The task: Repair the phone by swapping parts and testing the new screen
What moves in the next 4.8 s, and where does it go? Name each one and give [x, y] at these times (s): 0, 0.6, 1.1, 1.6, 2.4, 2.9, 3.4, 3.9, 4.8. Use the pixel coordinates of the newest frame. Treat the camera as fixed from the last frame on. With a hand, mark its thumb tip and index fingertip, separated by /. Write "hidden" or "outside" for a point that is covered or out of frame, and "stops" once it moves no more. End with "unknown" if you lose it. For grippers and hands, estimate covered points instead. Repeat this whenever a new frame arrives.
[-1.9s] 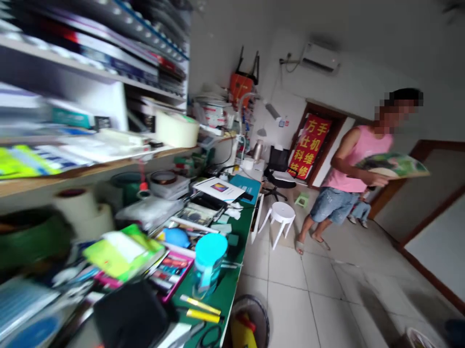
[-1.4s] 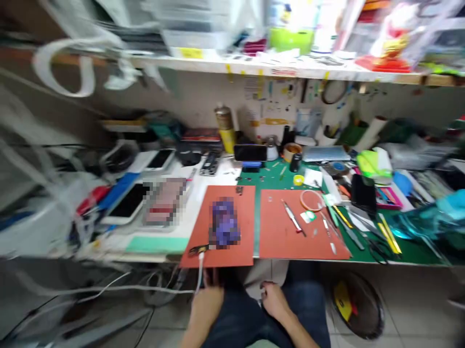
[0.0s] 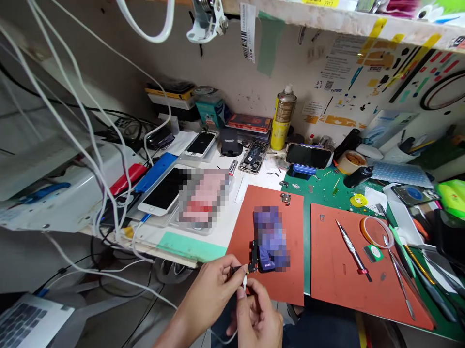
white charging cable: [225, 341] [238, 311] [247, 290] [250, 307] [249, 309] [239, 339] [245, 314] outside outside
left hand: [251, 268]/[241, 284] [251, 266]/[240, 284] [251, 265]/[240, 283] [255, 268]/[242, 283] [252, 270]/[241, 284] [253, 267]/[240, 282] [249, 257]/[235, 285] [250, 262]/[236, 285] [252, 268]/[242, 281]

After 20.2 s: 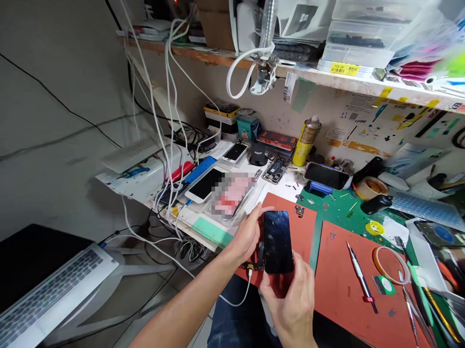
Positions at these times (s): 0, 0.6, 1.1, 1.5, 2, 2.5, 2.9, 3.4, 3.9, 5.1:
smartphone with purple wallpaper: [278, 242] [269, 242] [262, 244] [261, 243] [260, 244] [261, 242] [261, 241] [261, 243] [259, 244] [257, 248]
black charging port flex cable: hidden [243, 270] [235, 274] [235, 274] [234, 276] [236, 275] [236, 275] [235, 274] [232, 274] [226, 274]
right hand: [270, 268]/[295, 251] [266, 272]/[290, 250] [259, 275]/[280, 252] [257, 277]/[279, 251] [257, 274]/[278, 252] [259, 271]/[281, 249] [260, 269]/[285, 245] [258, 273]/[284, 250] [272, 306]/[263, 293] [278, 264]/[271, 256]

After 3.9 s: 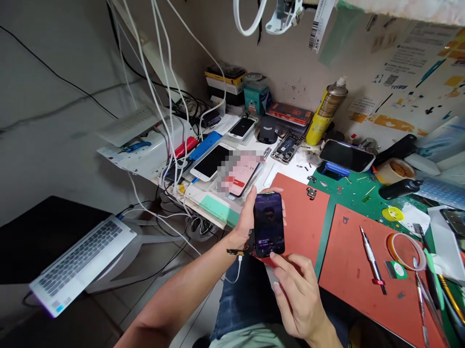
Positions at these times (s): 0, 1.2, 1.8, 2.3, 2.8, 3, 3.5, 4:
black charging port flex cable: [240, 251] [237, 251] [232, 255] [235, 251] stops
right hand: [281, 283]/[272, 270] [289, 246]/[281, 237] [287, 240]/[283, 221] [283, 298]/[273, 293] [303, 257]/[301, 253] [302, 255]/[302, 259] [301, 261]/[297, 264] [264, 263]/[285, 248]

